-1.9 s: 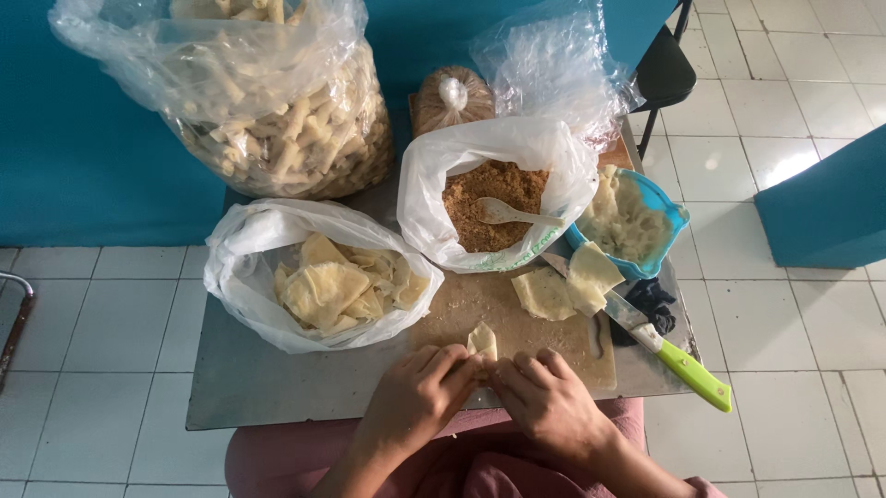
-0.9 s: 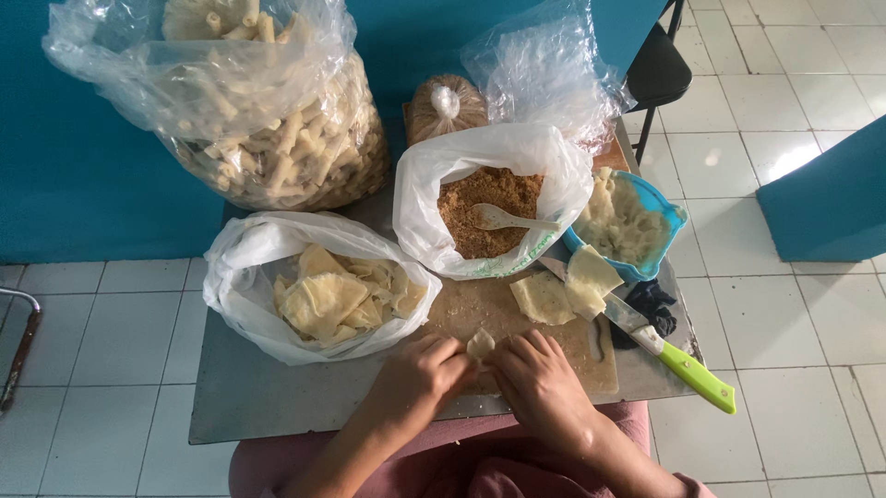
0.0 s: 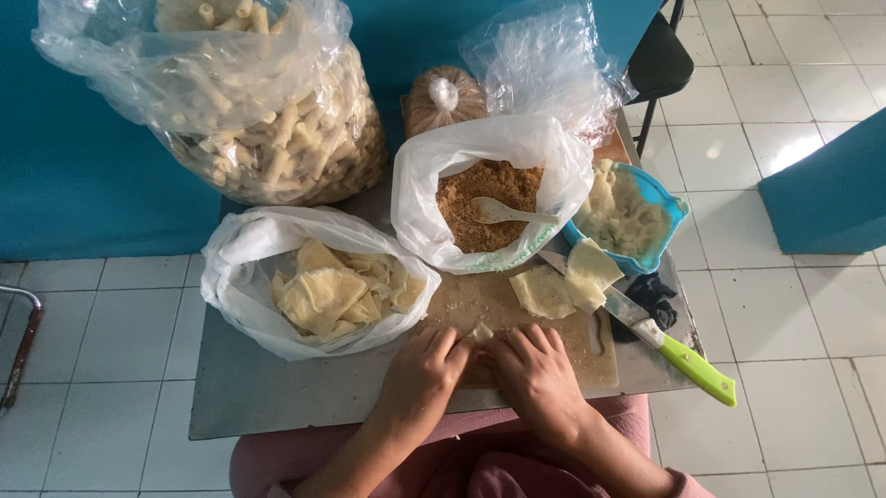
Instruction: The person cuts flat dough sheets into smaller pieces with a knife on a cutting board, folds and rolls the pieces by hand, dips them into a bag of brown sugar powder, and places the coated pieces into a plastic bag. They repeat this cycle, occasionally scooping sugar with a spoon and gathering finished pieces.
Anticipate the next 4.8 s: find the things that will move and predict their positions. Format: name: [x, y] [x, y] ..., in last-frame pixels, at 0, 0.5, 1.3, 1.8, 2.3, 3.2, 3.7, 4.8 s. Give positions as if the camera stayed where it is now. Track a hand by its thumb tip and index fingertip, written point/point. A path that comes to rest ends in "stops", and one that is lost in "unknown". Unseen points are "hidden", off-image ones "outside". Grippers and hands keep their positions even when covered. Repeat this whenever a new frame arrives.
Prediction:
left hand: [457, 361]/[463, 346] [461, 392]/[457, 349] [459, 373]/[466, 328] [417, 358]/[404, 328] [358, 348]/[335, 322] [343, 338]/[319, 312] [339, 348]/[312, 321] [292, 305]/[284, 294]
right hand: [492, 370]/[484, 343] [500, 391]/[488, 340] [500, 362]/[489, 318] [450, 269]/[449, 257] [311, 118]/[300, 90] [464, 425]/[463, 419] [466, 440]/[465, 453] [397, 266]/[393, 253]

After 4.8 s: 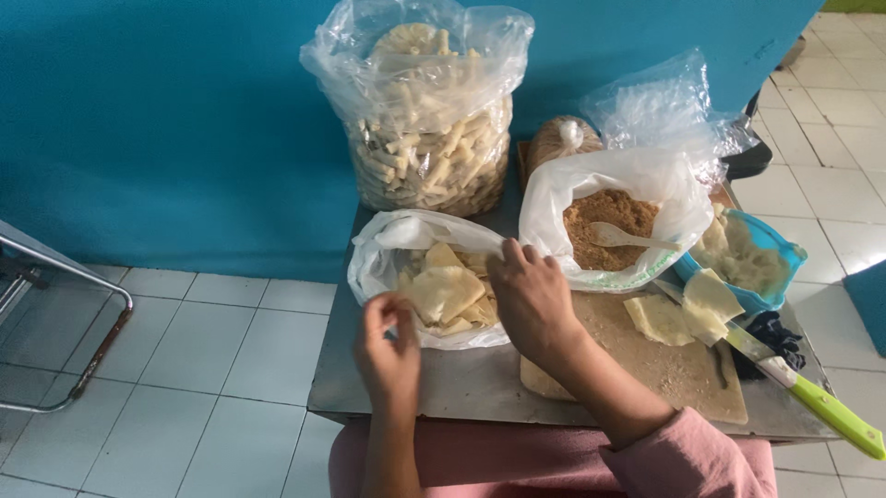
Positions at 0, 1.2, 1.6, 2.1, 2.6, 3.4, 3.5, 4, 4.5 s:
pale dough wrapper: [443, 292] [441, 285] [449, 290] [538, 301] [564, 350] [575, 366] [578, 377] [585, 361] [583, 369]
left hand: [404, 305]/[397, 295] [445, 308]/[448, 300] [459, 313]/[461, 308] [436, 296]/[430, 253] [536, 340]/[554, 337] [562, 343]/[553, 346] [572, 350]/[566, 357] [572, 338]/[567, 326] [563, 369]/[554, 332]
right hand: [501, 284]/[498, 272] [466, 300]/[460, 292] [466, 297]/[469, 292] [568, 303]/[554, 297] [590, 352]/[587, 350] [610, 356]/[602, 343] [601, 360]/[593, 343] [729, 294]/[724, 289] [707, 261]/[711, 263]

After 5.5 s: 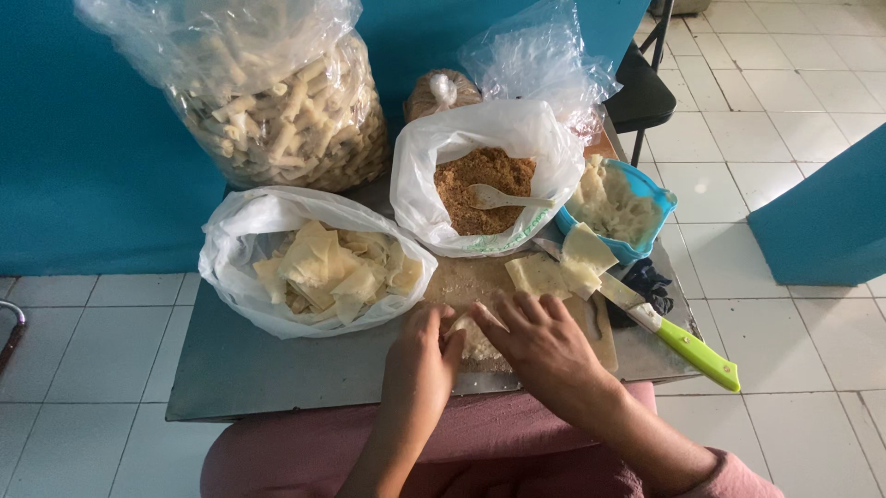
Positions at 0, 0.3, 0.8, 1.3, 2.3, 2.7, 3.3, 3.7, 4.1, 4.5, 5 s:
translucent plastic spoon: [505, 198] [505, 198] [505, 198] [507, 199] [502, 201] [527, 202] [507, 332] [504, 337] [503, 336] [520, 234] [501, 200]
left hand: [461, 330]/[448, 313] [461, 331]/[450, 316] [460, 327]/[449, 318] [462, 325]/[449, 323] [458, 329]/[453, 332] [457, 329]/[452, 332] [454, 336]/[450, 331] [462, 335]/[458, 330] [464, 336]/[461, 332] [466, 334]/[464, 334] [472, 339]/[465, 338]
right hand: [511, 348]/[478, 302] [526, 344]/[493, 296] [621, 282]/[630, 233] [555, 226]/[551, 210] [532, 190]/[530, 191] [572, 197]/[566, 194] [548, 336]/[543, 323] [545, 344]/[534, 333] [546, 344]/[539, 331] [564, 236]/[557, 236] [518, 267]/[533, 267]

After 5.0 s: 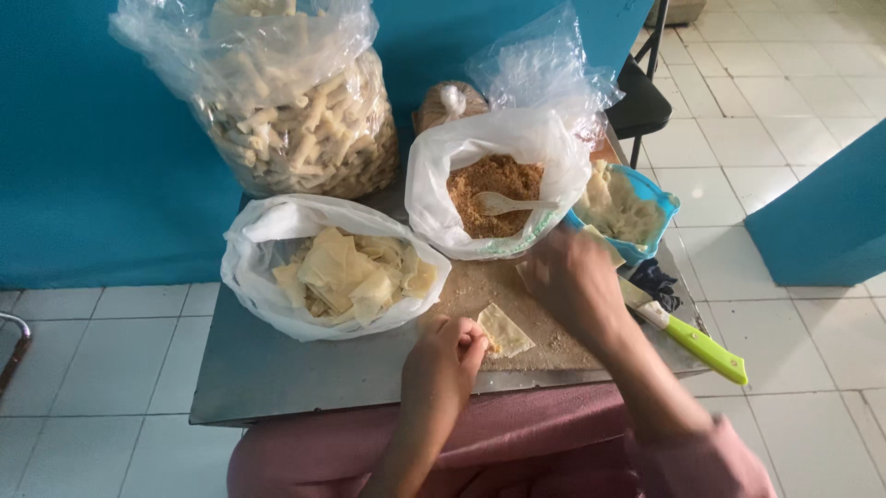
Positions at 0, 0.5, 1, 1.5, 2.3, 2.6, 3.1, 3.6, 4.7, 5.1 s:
left hand: [484, 340]/[477, 340] [482, 339]/[474, 336] [486, 338]/[483, 333] [483, 361]/[485, 343] [465, 356]/[478, 342] [480, 350]/[477, 337] [484, 339]/[476, 330] [473, 345]/[465, 338] [459, 374]/[453, 358] [466, 349]/[471, 305]
right hand: [527, 270]/[541, 270] [521, 325]/[521, 313] [499, 335]/[502, 324] [506, 364]/[497, 340] [502, 366]/[499, 347] [499, 345]/[504, 340] [494, 348]/[505, 341] [503, 354]/[499, 340] [512, 373]/[501, 316] [512, 338]/[503, 308]

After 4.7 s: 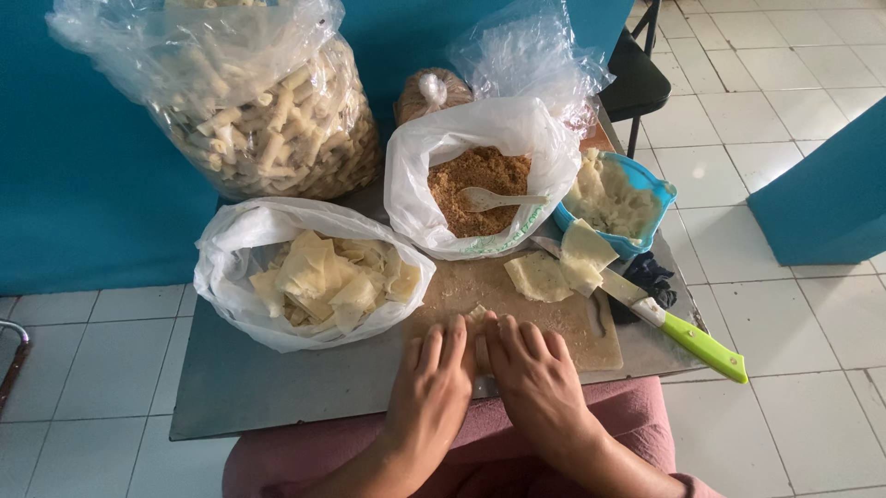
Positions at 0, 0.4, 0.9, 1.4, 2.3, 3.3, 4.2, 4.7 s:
pale dough wrapper: [479, 325] [481, 320] [478, 321] [484, 307] hidden hidden hidden hidden
pale dough wrapper: hidden hidden hidden hidden hidden hidden [345, 264] [320, 293]
left hand: [452, 374]/[445, 358] [458, 349]/[461, 304] [454, 331]/[456, 318] [451, 326]/[469, 278] [296, 310]/[283, 290] [440, 321]/[442, 302] [344, 292]/[354, 279] [326, 310]/[322, 303]
right hand: [505, 372]/[491, 315] [505, 337]/[494, 307] [493, 335]/[491, 317] [511, 320]/[497, 280] [308, 199]/[304, 192] [459, 314]/[453, 299] [365, 280]/[369, 262] [395, 271]/[374, 245]

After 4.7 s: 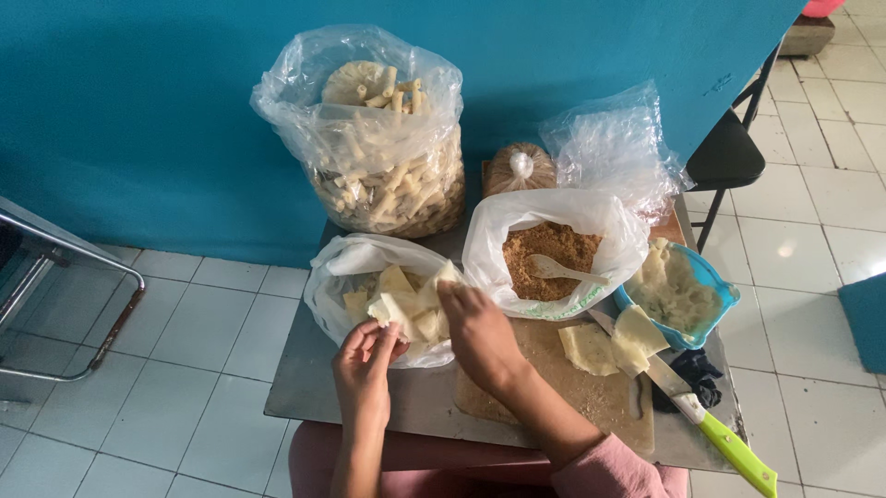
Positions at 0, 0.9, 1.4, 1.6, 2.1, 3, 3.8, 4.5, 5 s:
pale dough wrapper: [390, 314] [377, 321] [526, 384] [545, 392] [546, 393] [539, 395] [526, 400] stops
left hand: [393, 330]/[390, 323] [370, 336]/[372, 328] [514, 378]/[515, 374] [523, 386]/[524, 384] [525, 382]/[525, 369] [511, 392]/[507, 384] [507, 391]/[500, 385] stops
right hand: [457, 308]/[443, 283] [448, 318]/[460, 311] [550, 376]/[537, 364] [575, 385]/[570, 371] [674, 311]/[661, 292] [675, 316]/[665, 304] [557, 429]/[538, 379] [568, 409]/[541, 357] [648, 366]/[673, 320]

